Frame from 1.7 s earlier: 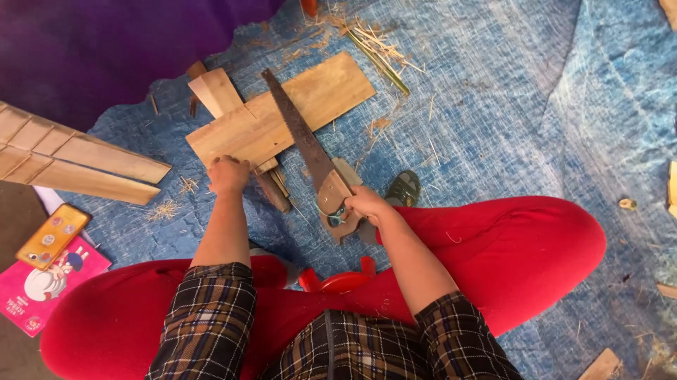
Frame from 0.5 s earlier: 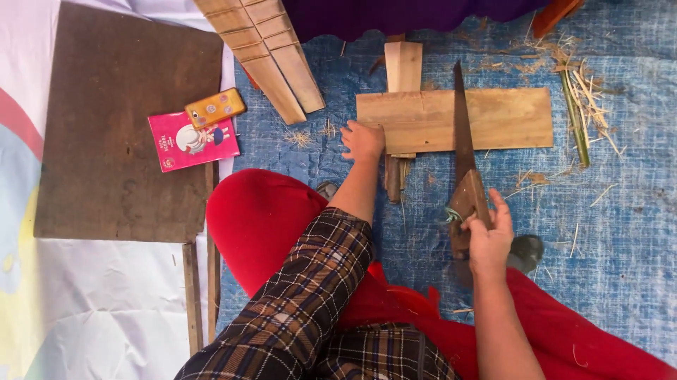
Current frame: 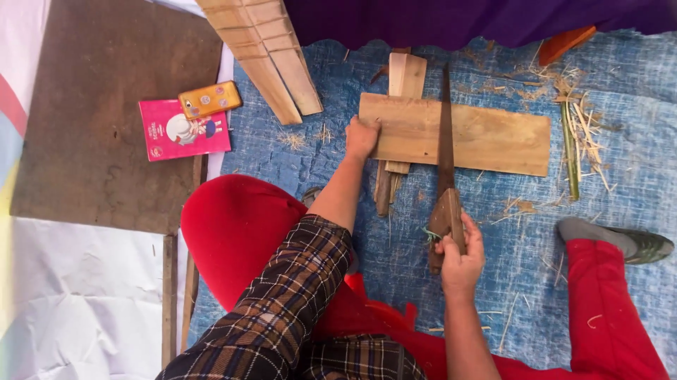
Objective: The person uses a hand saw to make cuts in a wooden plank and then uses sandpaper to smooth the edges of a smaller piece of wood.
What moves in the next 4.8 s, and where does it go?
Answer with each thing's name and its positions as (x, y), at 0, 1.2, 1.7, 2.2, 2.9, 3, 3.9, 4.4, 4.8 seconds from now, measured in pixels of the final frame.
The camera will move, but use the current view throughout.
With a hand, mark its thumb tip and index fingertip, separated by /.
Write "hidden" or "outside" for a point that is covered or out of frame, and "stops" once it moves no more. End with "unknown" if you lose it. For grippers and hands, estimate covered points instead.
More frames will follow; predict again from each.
hand saw with wooden handle: (446, 177) (433, 179) (460, 177) (497, 190) (493, 179) (492, 179) (431, 197) (430, 198) (424, 185)
wide wooden plank: (455, 135) (450, 124) (447, 125) (453, 119) (453, 119) (453, 119) (445, 132) (445, 128) (445, 124)
narrow pale wooden block: (405, 87) (405, 87) (405, 87) (386, 83) (382, 88) stops
left hand: (379, 119)/(356, 117) (362, 130)/(359, 130) (358, 103)/(347, 110) (393, 71)/(336, 70) (391, 82)/(354, 44) (382, 83)/(359, 44) (402, 165)/(381, 117) (393, 172)/(387, 113) (393, 172)/(386, 112)
right hand: (449, 239)/(465, 214) (458, 251)/(466, 219) (469, 257)/(485, 229) (473, 267)/(501, 246) (473, 257)/(503, 239) (472, 258)/(502, 240) (442, 276)/(462, 249) (439, 283)/(454, 256) (427, 261)/(440, 232)

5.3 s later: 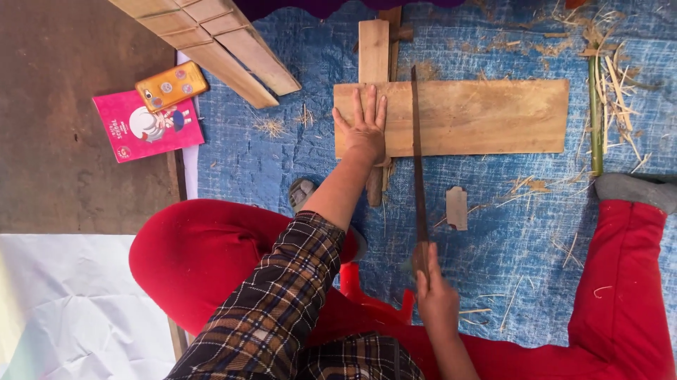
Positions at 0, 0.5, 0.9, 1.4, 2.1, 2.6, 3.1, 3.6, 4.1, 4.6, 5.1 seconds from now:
hand saw with wooden handle: (420, 190) (418, 183) (419, 140) (415, 131) (416, 129) (417, 120) (415, 124) (416, 139) (415, 149) (416, 158) (415, 161)
right hand: (421, 273)/(434, 243) (416, 265)/(430, 234) (416, 218)/(429, 187) (413, 211)/(426, 180) (410, 211)/(426, 178) (413, 201)/(429, 170) (410, 204)/(424, 175) (406, 225)/(422, 194) (406, 234)/(424, 204) (407, 243)/(425, 213) (410, 246)/(424, 217)

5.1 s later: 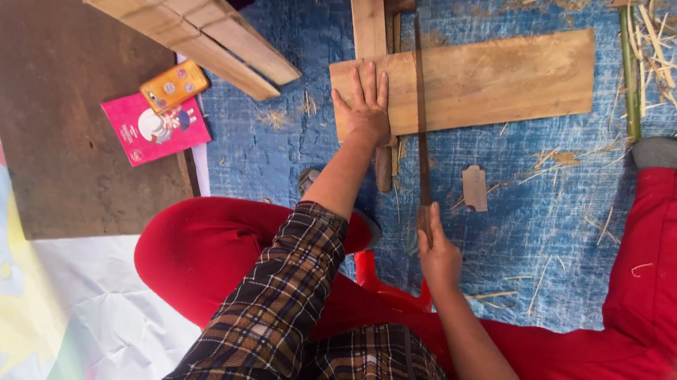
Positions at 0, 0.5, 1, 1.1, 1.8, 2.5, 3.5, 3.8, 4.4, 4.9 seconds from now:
hand saw with wooden handle: (423, 146) (422, 139) (423, 132) (422, 150) (425, 103) (426, 94) (424, 90) (425, 153) (425, 146) (426, 132)
right hand: (423, 235)/(436, 204) (418, 231)/(433, 201) (417, 222)/(433, 191) (415, 232)/(433, 201) (420, 187)/(435, 154) (423, 180)/(439, 144) (422, 176)/(436, 139) (421, 242)/(438, 208) (422, 236)/(439, 203) (423, 227)/(440, 192)

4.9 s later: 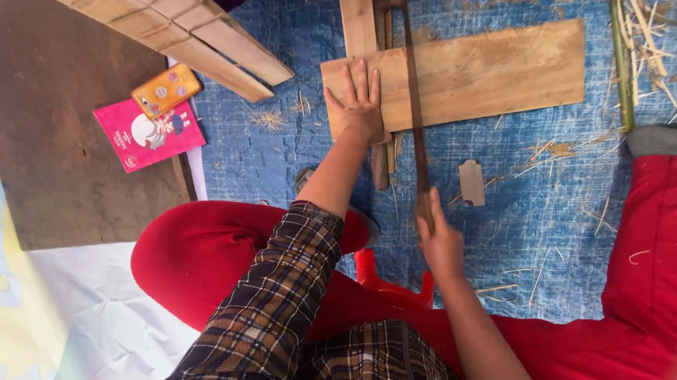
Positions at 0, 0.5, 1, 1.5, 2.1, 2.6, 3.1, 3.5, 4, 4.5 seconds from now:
hand saw with wooden handle: (418, 129) (417, 104) (415, 80) (415, 75) (417, 85) (418, 82) (421, 112) (422, 120) (418, 87) (419, 78)
right hand: (418, 224)/(435, 189) (418, 192)/(431, 155) (419, 162)/(431, 121) (419, 159)/(432, 118) (420, 170)/(433, 131) (420, 167)/(431, 129) (426, 200)/(437, 165) (423, 211)/(438, 176) (418, 168)/(434, 129) (424, 162)/(435, 121)

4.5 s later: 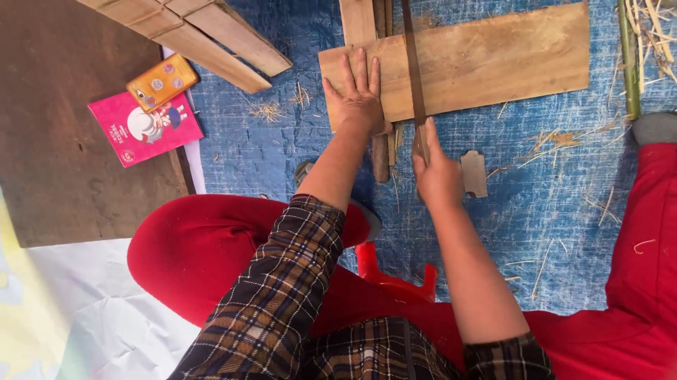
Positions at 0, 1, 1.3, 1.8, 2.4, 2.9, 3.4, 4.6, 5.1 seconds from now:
hand saw with wooden handle: (415, 76) (418, 140) (415, 78) (430, 155) (427, 169) (424, 105) (423, 139) (426, 125) (420, 123)
wide wooden plank: (455, 68) (451, 74) (456, 70) (454, 64) (449, 66) (453, 64) (451, 64) (460, 89) (455, 66)
left hand: (384, 126)/(372, 59) (386, 131)/(372, 63) (384, 126)/(373, 61) (390, 125)/(374, 55) (387, 119)/(374, 55) (394, 124)/(376, 56) (388, 118)/(376, 53) (340, 125)/(333, 88) (375, 127)/(363, 61)
right hand: (421, 161)/(432, 120) (422, 235)/(437, 200) (421, 168)/(431, 126) (437, 254)/(472, 224) (432, 260)/(448, 236) (426, 172)/(442, 175) (423, 220)/(439, 228) (428, 197)/(445, 170) (423, 209)/(438, 187)

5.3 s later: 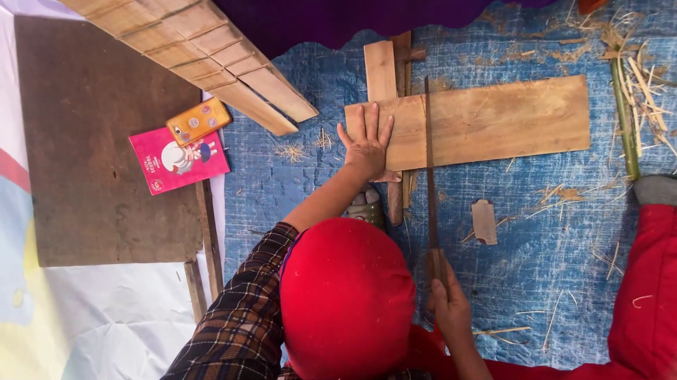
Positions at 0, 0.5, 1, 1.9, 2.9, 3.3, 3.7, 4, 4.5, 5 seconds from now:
hand saw with wooden handle: (432, 198) (429, 148) (429, 140) (430, 191) (427, 140) (430, 187) (430, 194) (427, 160) (431, 196) (429, 196)
right hand: (432, 281)/(440, 261) (429, 216)/(440, 203) (427, 201)/(440, 197) (434, 270)/(441, 258) (426, 194)/(436, 185) (437, 262)/(445, 252) (438, 268)/(443, 254) (436, 233)/(441, 222) (439, 277)/(441, 259) (436, 276)/(440, 259)

